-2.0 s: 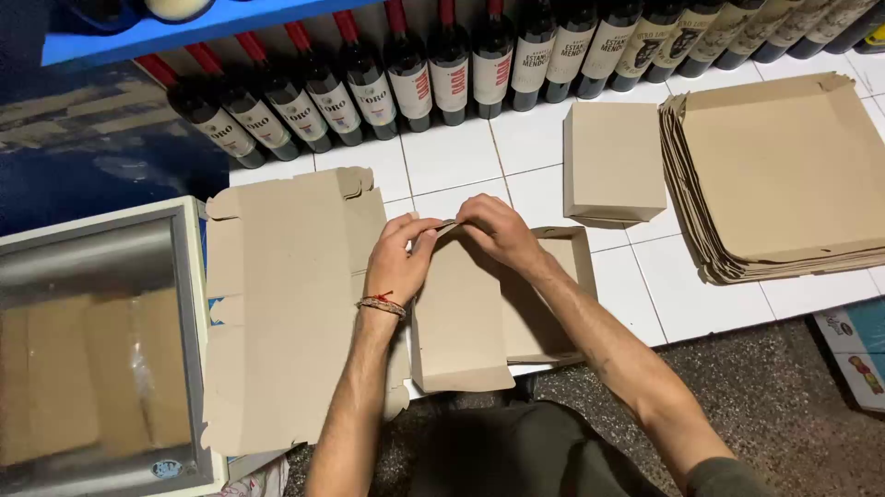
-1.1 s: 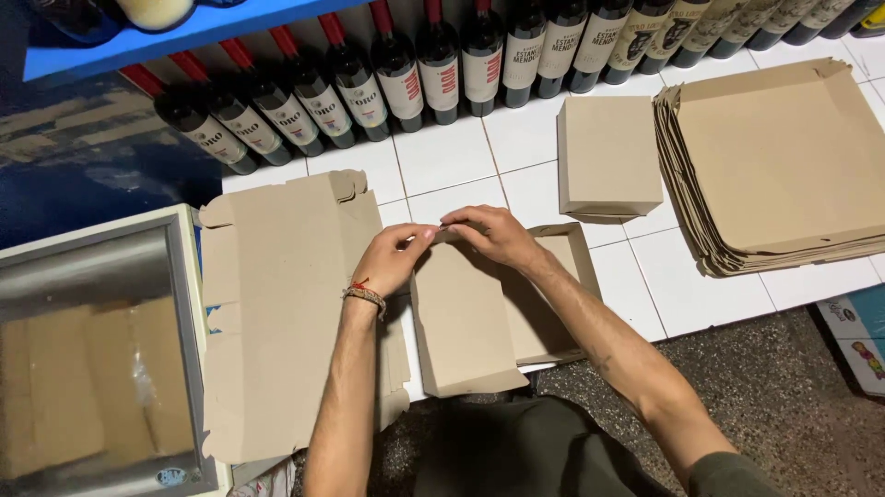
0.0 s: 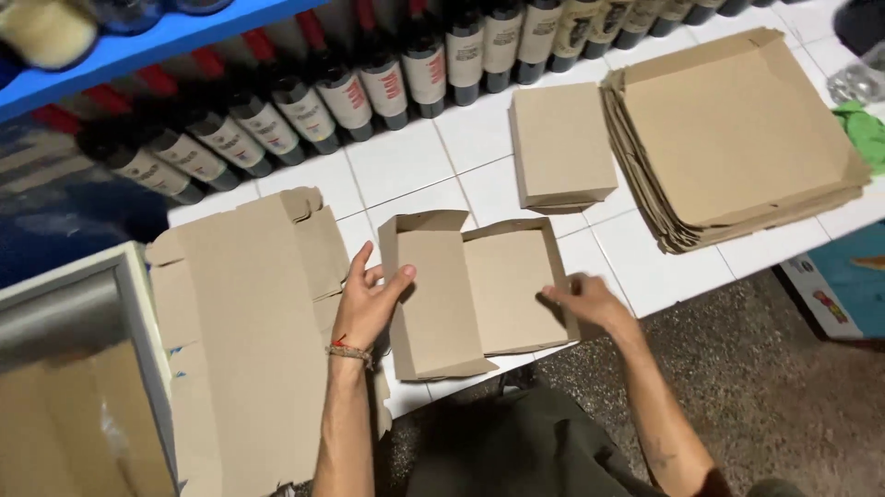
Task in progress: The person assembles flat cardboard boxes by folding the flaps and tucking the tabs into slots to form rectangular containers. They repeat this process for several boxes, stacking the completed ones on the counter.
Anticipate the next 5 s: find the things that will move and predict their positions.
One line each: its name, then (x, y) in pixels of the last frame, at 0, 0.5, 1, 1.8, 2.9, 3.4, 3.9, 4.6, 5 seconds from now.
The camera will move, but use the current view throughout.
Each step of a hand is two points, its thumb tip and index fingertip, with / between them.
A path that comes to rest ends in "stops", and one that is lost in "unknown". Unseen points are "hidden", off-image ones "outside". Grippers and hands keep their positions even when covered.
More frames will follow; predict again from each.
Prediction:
brown cardboard box with hinged lid: (473, 293) (457, 293) (444, 289) (451, 279) (581, 129) (565, 128) (519, 128) (516, 112) (516, 112)
closed brown cardboard box: (563, 145) (563, 145) (563, 145) (563, 145) (563, 145) (563, 154) (518, 153) hidden hidden
left hand: (407, 272)/(364, 250) (411, 261)/(366, 238) (414, 256)/(359, 231) (464, 273)/(421, 241) (469, 290)/(472, 283) (549, 177)/(515, 176) (462, 183)/(432, 181) (363, 332)/(349, 326) (240, 414)/(198, 421)
right hand: (543, 282)/(570, 280) (517, 288)/(542, 275) (492, 298)/(523, 263) (462, 296)/(470, 246) (634, 124)/(629, 123) (618, 110)/(609, 138) (544, 158)/(526, 189) (450, 258)/(441, 267) (359, 337)/(363, 317)

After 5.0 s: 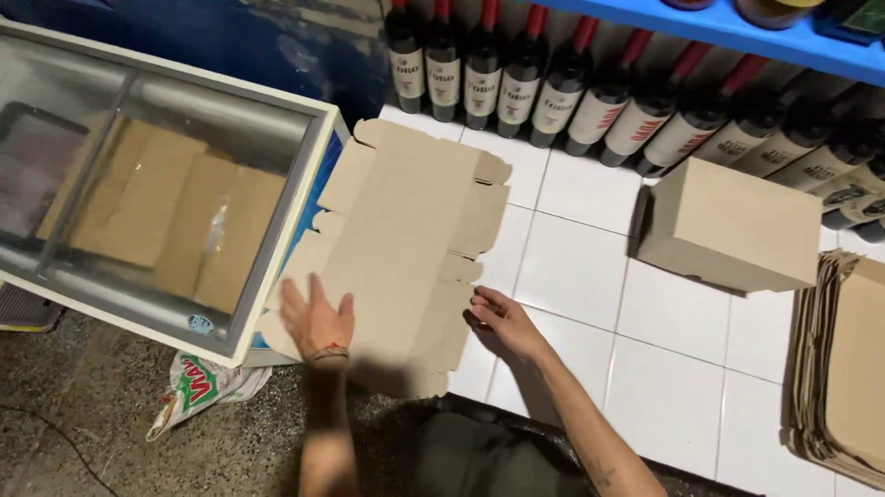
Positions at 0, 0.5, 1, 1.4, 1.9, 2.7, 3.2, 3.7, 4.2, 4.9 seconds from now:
brown cardboard fold-up box: (391, 257) (393, 253) (382, 252) (380, 251) (370, 252) (398, 256) (468, 275) (511, 289) (518, 292) (503, 294)
left hand: (349, 294)/(315, 275) (309, 305)/(273, 282) (297, 295)/(288, 292) (275, 286)/(274, 288) (253, 274)/(257, 278) (312, 329)/(321, 325) (496, 398)/(498, 405) (542, 389)/(552, 376) (556, 377)/(554, 374) (558, 364)/(559, 364)
right hand: (472, 306)/(479, 292) (440, 291)/(469, 286) (428, 300)/(456, 277) (440, 293)/(468, 285) (412, 339)/(443, 345) (506, 309)/(491, 316) (551, 368)/(554, 353) (620, 374)/(662, 342) (649, 416)/(627, 385) (594, 383)/(593, 380)

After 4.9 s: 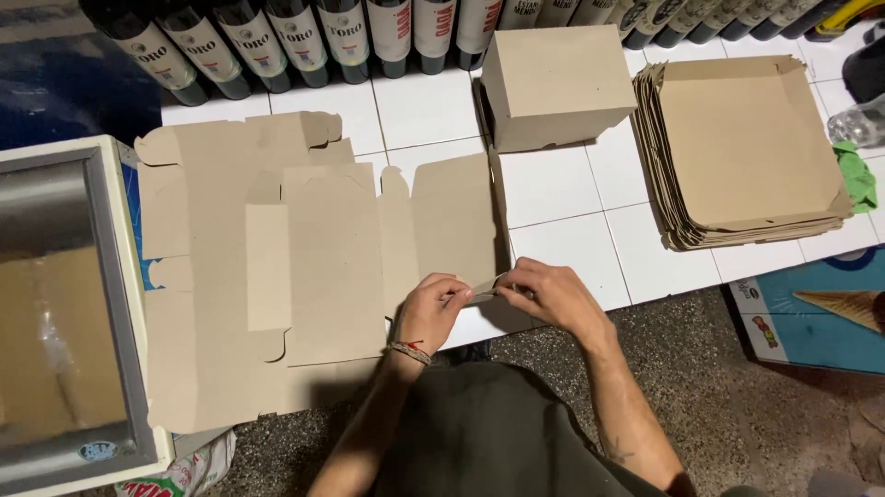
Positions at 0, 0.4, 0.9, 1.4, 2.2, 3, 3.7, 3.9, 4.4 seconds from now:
brown cardboard fold-up box: (387, 257) (386, 257) (396, 262) (399, 261) (396, 269) (392, 277) (436, 252) (438, 256) (442, 258)
left hand: (468, 294)/(469, 293) (470, 306)/(470, 305) (499, 318)/(497, 319) (484, 195)/(478, 169) (472, 215)/(482, 214) (401, 221)/(386, 202) (372, 201)/(342, 170) (400, 196)/(369, 148) (390, 184)/(384, 172)
right hand: (502, 295)/(501, 291) (503, 299)/(508, 285) (514, 219)/(542, 191) (524, 215)/(527, 204) (513, 203)/(508, 202) (509, 201)/(500, 198) (513, 180)/(513, 167) (456, 203)/(460, 183) (459, 201)/(463, 193)

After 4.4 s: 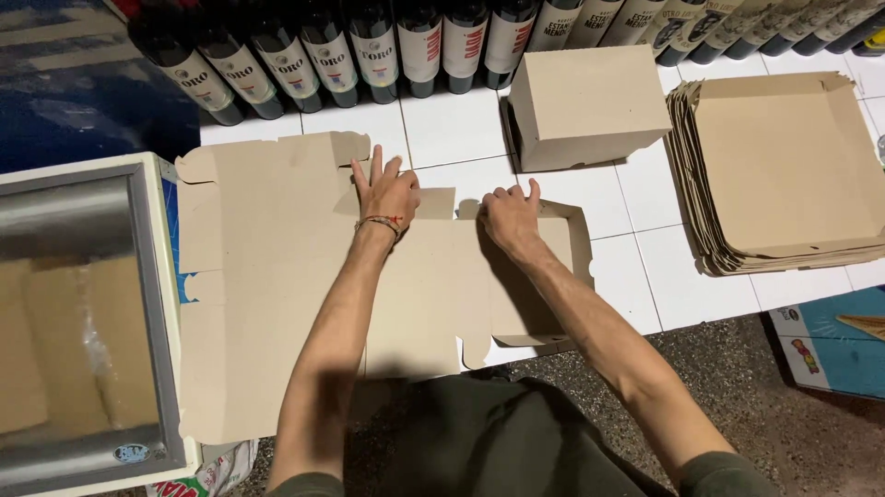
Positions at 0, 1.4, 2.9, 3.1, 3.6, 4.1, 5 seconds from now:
brown cardboard fold-up box: (467, 276) (460, 273) (474, 249) (472, 247) (468, 243) (469, 244) (472, 253)
left hand: (418, 202)/(413, 191) (422, 205)/(429, 202) (429, 319)/(430, 322) (429, 311)/(430, 317) (445, 306)/(446, 312) (458, 313)/(454, 321) (391, 362)/(386, 343)
right hand: (485, 219)/(490, 211) (469, 204)/(462, 201) (512, 316)/(504, 307) (512, 310)/(507, 302) (491, 302)/(495, 300) (490, 307)/(495, 301) (454, 347)/(457, 324)

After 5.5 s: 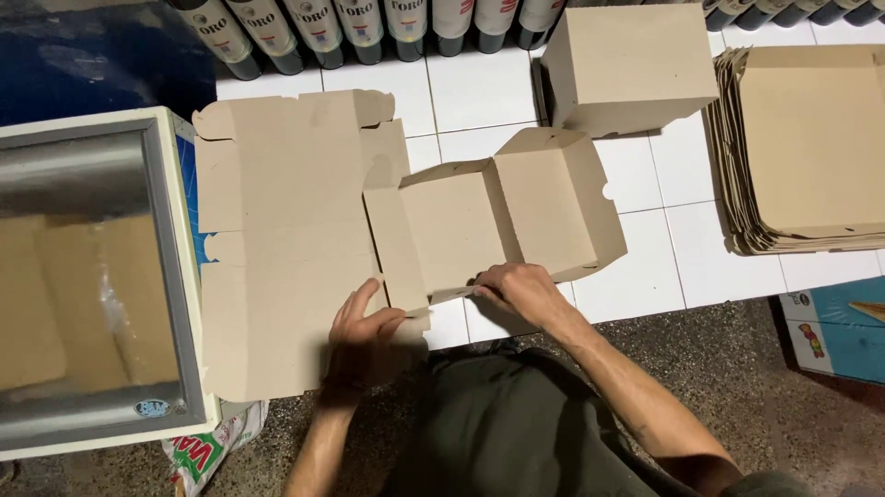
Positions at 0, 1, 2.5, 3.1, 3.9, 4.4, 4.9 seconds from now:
brown cardboard fold-up box: (501, 221) (510, 213) (510, 247) (516, 253) (516, 245) (522, 283) (544, 243)
left hand: (404, 319)/(400, 319) (435, 294)/(431, 301) (389, 240)/(386, 224) (398, 238)/(400, 230) (427, 238)/(406, 213) (425, 226)/(425, 226) (432, 241)/(431, 242)
right hand: (477, 292)/(479, 290) (484, 287)/(486, 285) (446, 214)/(437, 207) (453, 216)/(442, 213) (578, 220)/(589, 210) (657, 304)/(638, 332) (626, 250)/(617, 268)

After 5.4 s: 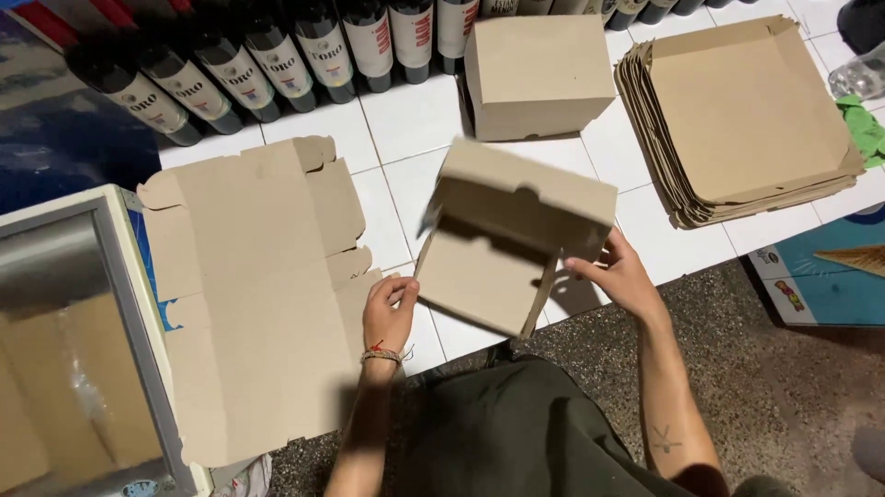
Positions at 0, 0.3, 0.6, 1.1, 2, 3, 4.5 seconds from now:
brown cardboard fold-up box: (509, 237) (494, 257) (492, 257) (503, 253) (563, 33) stops
flat die-cut cardboard box blank: (260, 300) (260, 300) (260, 300) (260, 300) (260, 300) (260, 300) (284, 292)
left hand: (415, 284)/(412, 281) (400, 279)/(407, 272) (428, 270)/(413, 261) (448, 280)/(433, 267) (468, 74)/(459, 85) (416, 252)/(406, 242) (198, 406)/(207, 409)
right hand: (573, 267)/(584, 229) (578, 289)/(577, 240) (560, 280)/(561, 276) (553, 287)/(558, 277) (663, 51)/(627, 72) (598, 157)/(561, 170) (360, 304)/(382, 266)

